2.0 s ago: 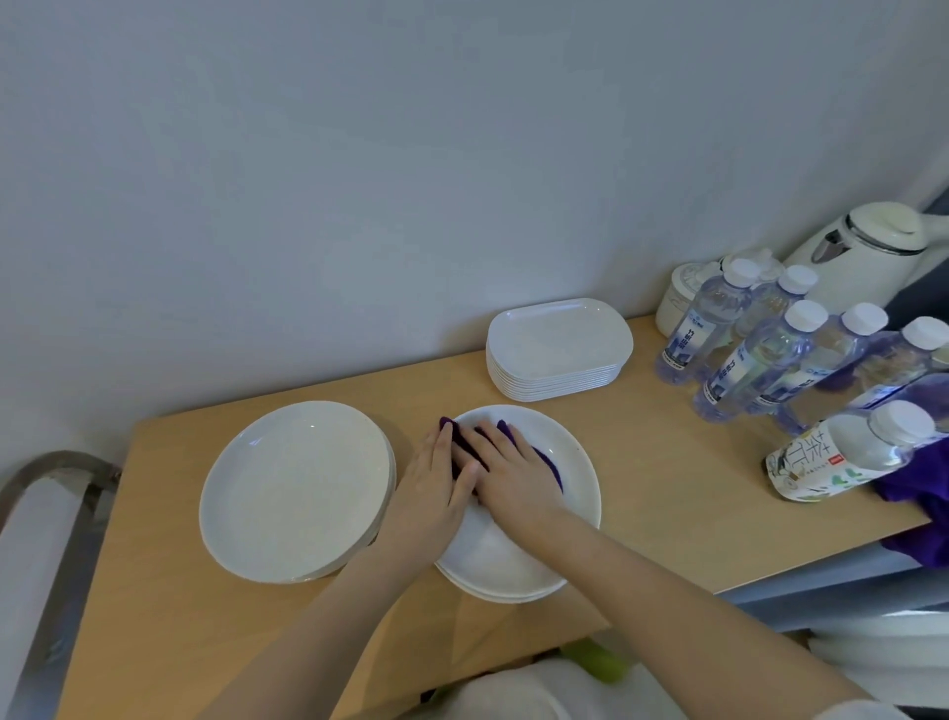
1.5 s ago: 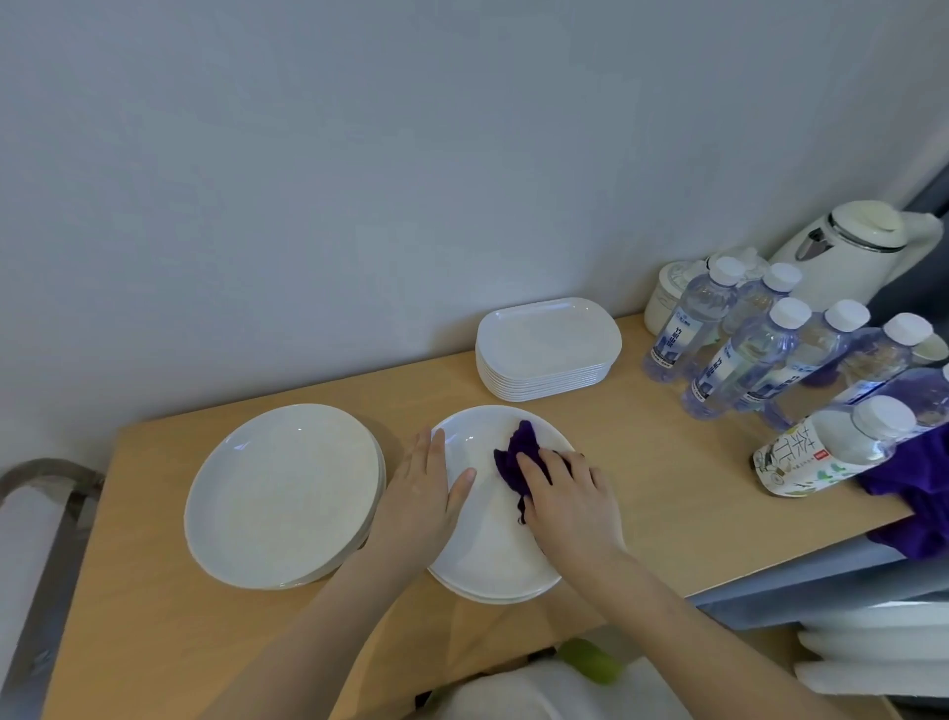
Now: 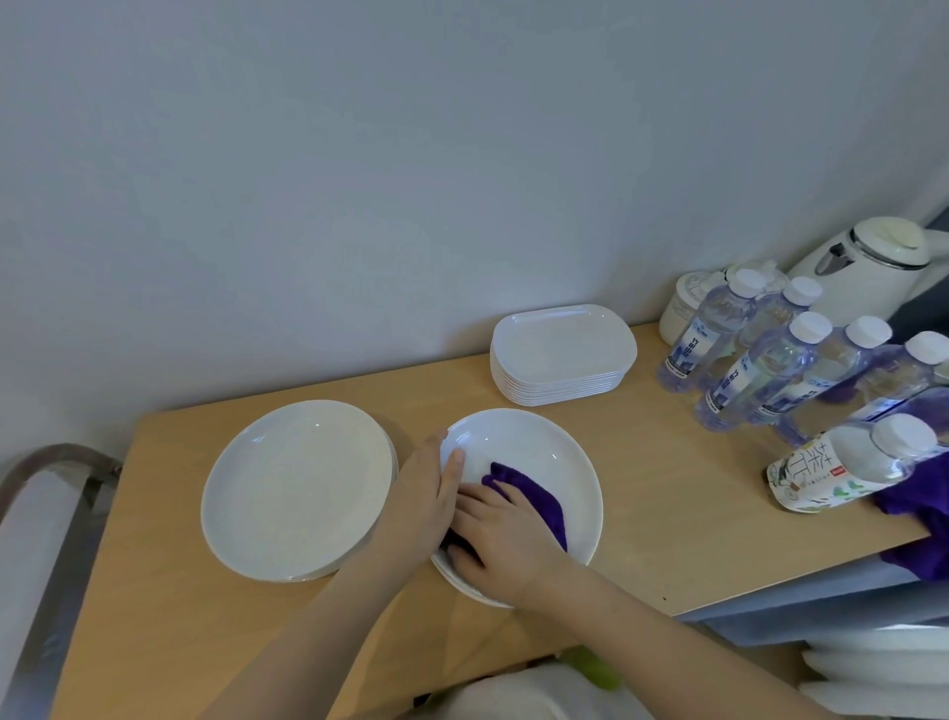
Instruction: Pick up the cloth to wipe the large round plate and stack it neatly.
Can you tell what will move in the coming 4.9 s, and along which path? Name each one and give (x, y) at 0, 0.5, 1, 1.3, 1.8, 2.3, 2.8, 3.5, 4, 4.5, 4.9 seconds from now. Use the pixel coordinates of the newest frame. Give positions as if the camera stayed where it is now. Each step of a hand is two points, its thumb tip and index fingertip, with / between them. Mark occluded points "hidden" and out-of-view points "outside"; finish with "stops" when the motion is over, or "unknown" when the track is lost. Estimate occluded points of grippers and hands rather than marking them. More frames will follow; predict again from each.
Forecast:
purple cloth: (531, 502) (526, 517) (533, 449) (536, 476) (537, 424) (629, 496) (642, 504) stops
left hand: (458, 446)/(452, 425) (461, 465)/(450, 440) (456, 464)/(451, 439) (458, 471)/(455, 450) (467, 472)/(459, 450) (488, 492)/(487, 450) (496, 499)/(490, 460) (254, 518)/(232, 479) (222, 529)/(201, 515) (223, 531)/(211, 518) (220, 532)/(215, 514)
right hand: (446, 541)/(430, 517) (526, 535)/(499, 497) (492, 456)/(495, 417) (470, 505)/(458, 461) (554, 447)/(536, 411) (622, 460)/(625, 429) (598, 434)/(595, 421) (366, 465)/(369, 425) (384, 457)/(385, 429) (391, 457)/(386, 424) (388, 445)/(393, 424)

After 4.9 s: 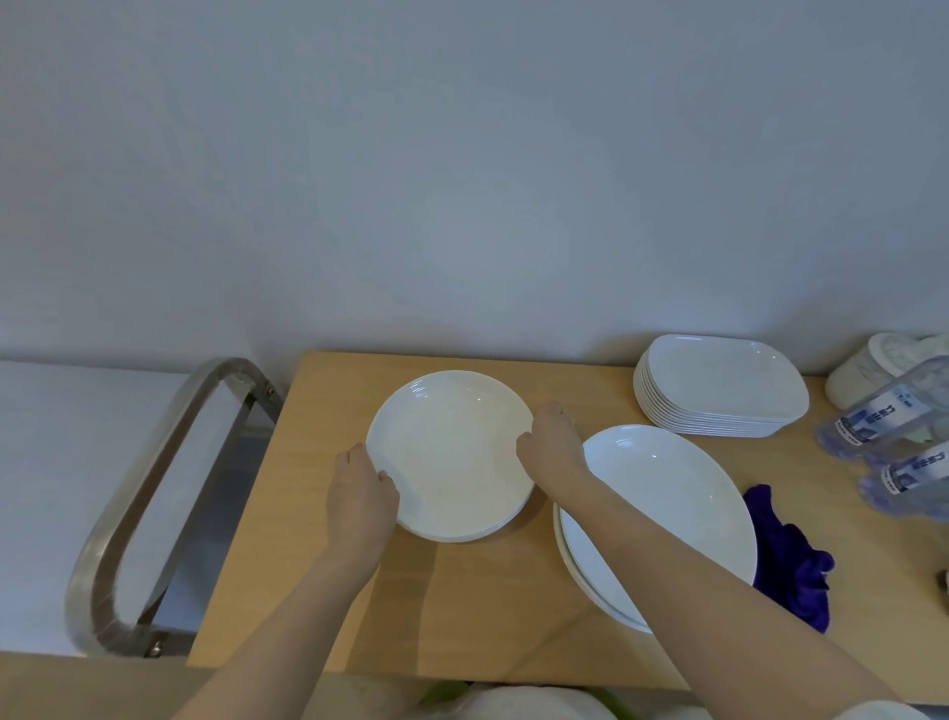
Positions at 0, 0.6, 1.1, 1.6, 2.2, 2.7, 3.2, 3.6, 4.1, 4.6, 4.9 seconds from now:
purple cloth: (786, 561) (786, 561) (786, 561) (786, 561) (786, 561) (786, 561) (786, 561) (771, 539) (800, 541) (669, 508) (693, 493)
large round white plate: (451, 453) (469, 428) (612, 445) (658, 491) (661, 516) (657, 525) stops
left hand: (375, 472)/(371, 454) (387, 438)/(390, 414) (515, 437)/(525, 423) (559, 470)/(568, 459) (566, 486)/(571, 479) (565, 490)/(563, 482) (581, 499)/(582, 451) (630, 514)/(624, 466) (598, 522)/(604, 475) (578, 500)/(587, 453) (568, 533)/(581, 466)
right hand: (533, 433)/(538, 414) (552, 416)/(554, 400) (712, 438)/(702, 422) (762, 497)/(753, 483) (758, 524)/(753, 509) (753, 533)/(752, 520) (745, 524)/(754, 506) (759, 554)/(777, 513) (787, 546)/(810, 511) (659, 519)/(663, 468) (693, 530)/(697, 482)

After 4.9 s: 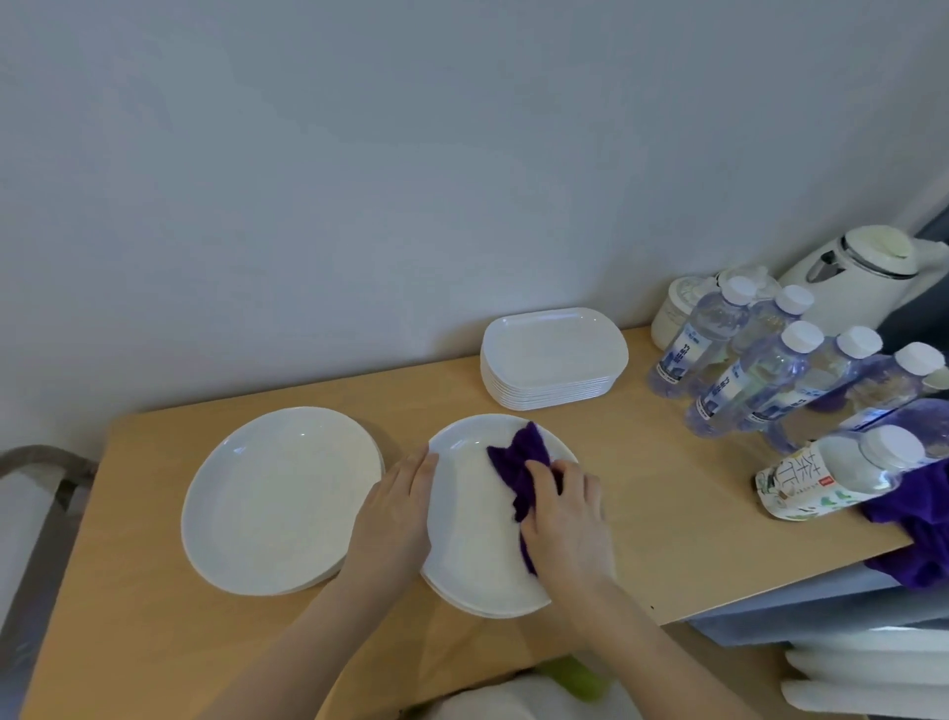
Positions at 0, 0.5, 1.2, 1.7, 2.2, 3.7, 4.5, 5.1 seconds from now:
purple cloth: (523, 472) (461, 451) (493, 522) (497, 453) (483, 538) (497, 544) (505, 463) (545, 477)
left hand: (423, 543)/(425, 472) (439, 467)/(433, 433) (432, 466)/(431, 437) (432, 458)/(434, 440) (431, 461)/(429, 434) (430, 464)/(426, 436) (413, 490)/(426, 443) (403, 496)/(427, 445)
right hand: (533, 506)/(532, 459) (450, 479)/(448, 449) (490, 578)/(493, 539) (476, 452)/(484, 428) (444, 573)/(430, 542) (491, 558)/(471, 520) (468, 486)/(449, 448) (555, 488)/(551, 456)

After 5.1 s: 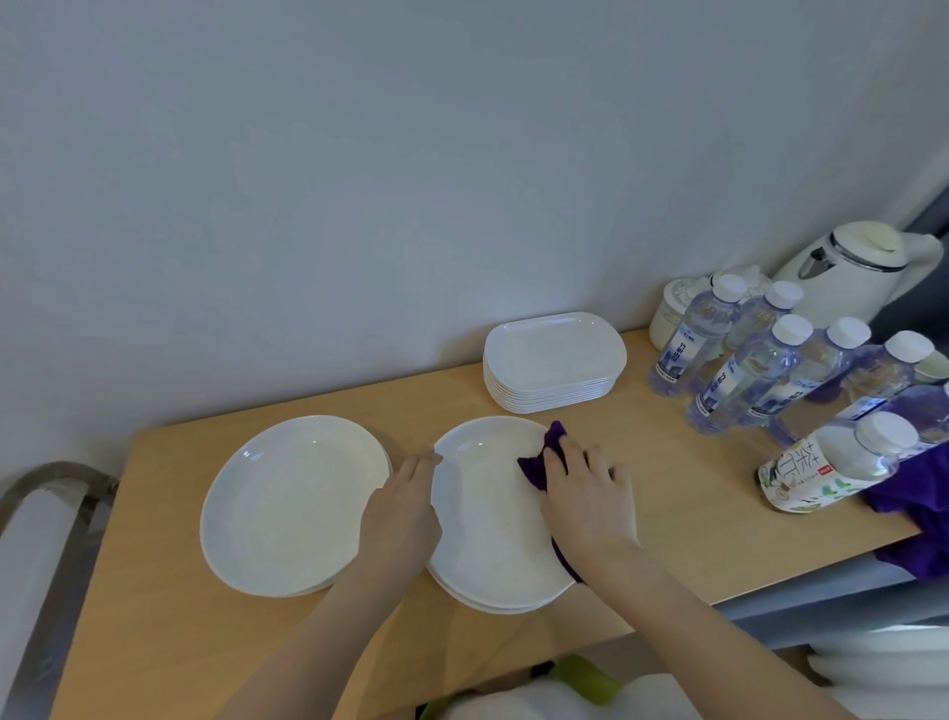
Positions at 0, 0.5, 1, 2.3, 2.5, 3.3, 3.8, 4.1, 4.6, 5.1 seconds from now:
purple cloth: (549, 475) (488, 551) (495, 499) (522, 497) (507, 507) (624, 497) (633, 512) stops
left hand: (413, 498)/(434, 448) (429, 462)/(436, 441) (431, 454)/(438, 447) (435, 468)/(437, 449) (433, 473)/(435, 447) (467, 489)/(454, 449) (462, 492)/(449, 452) (378, 489)/(372, 455) (236, 552)/(206, 515) (220, 555)/(209, 528)
right hand: (560, 486)/(555, 456) (462, 560)/(444, 532) (452, 490)/(441, 464) (458, 533)/(437, 503) (478, 531)/(448, 509) (619, 470)/(609, 431) (587, 423)/(576, 408) (435, 450)/(427, 437) (369, 485)/(366, 437) (376, 469)/(372, 432)

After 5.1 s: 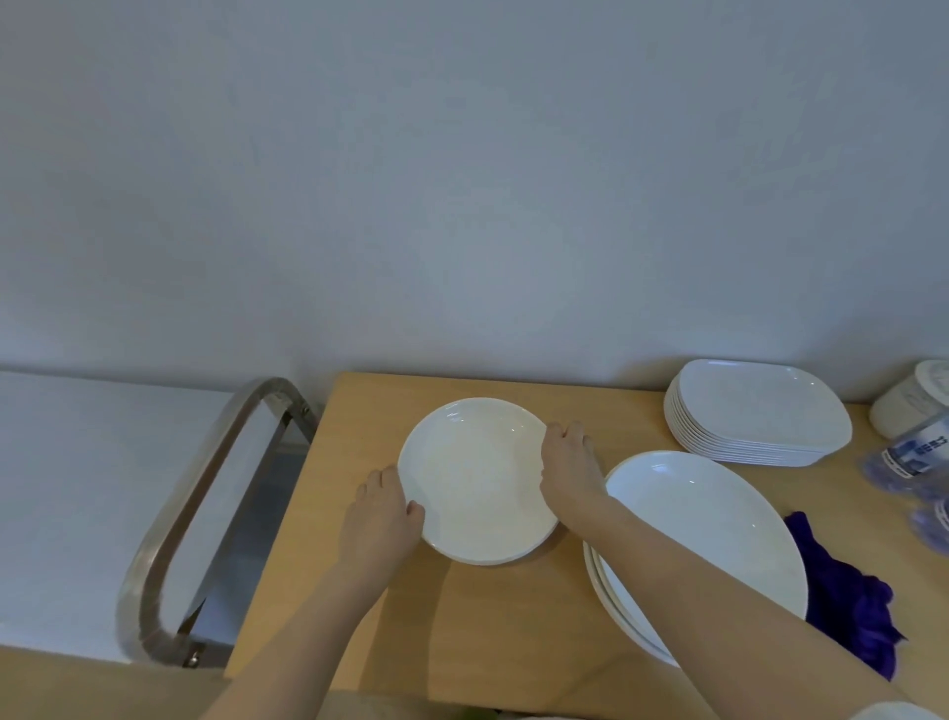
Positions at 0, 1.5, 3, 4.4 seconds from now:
purple cloth: (845, 598) (845, 598) (830, 544) (695, 516)
large round white plate: (479, 480) (637, 491) (696, 555) (696, 555)
left hand: (407, 501)/(399, 474) (546, 471)/(537, 456) (653, 515)/(655, 466) (616, 512)/(627, 466)
right hand: (549, 468)/(550, 431) (721, 470)/(723, 455) (829, 552)/(835, 534) (699, 550)/(698, 504)

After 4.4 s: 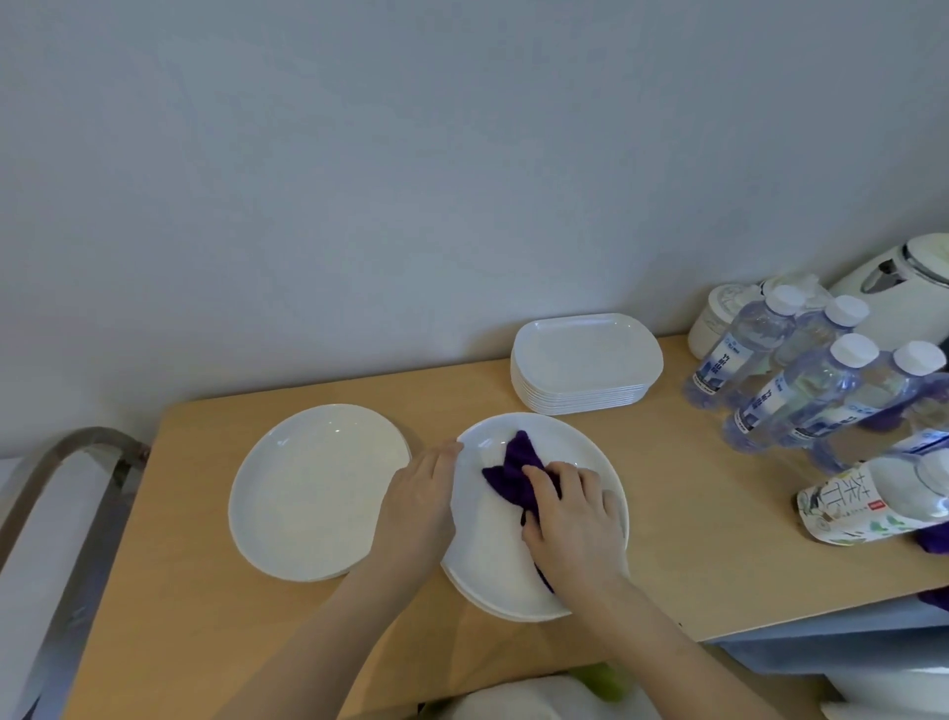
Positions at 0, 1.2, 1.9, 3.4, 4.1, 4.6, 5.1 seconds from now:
purple cloth: (520, 478) (520, 527) (553, 456) (548, 448) (533, 434) (566, 512) (549, 527)
left hand: (454, 491)/(461, 443) (460, 461)/(459, 433) (453, 465)/(456, 441) (462, 464)/(461, 439) (452, 465)/(455, 434) (449, 461)/(457, 443) (442, 491)/(455, 459)
right hand: (531, 509)/(530, 464) (459, 557)/(450, 529) (572, 476)/(563, 457) (554, 450)/(547, 443) (531, 447)/(515, 424) (523, 550)/(502, 525) (515, 570)/(485, 547)

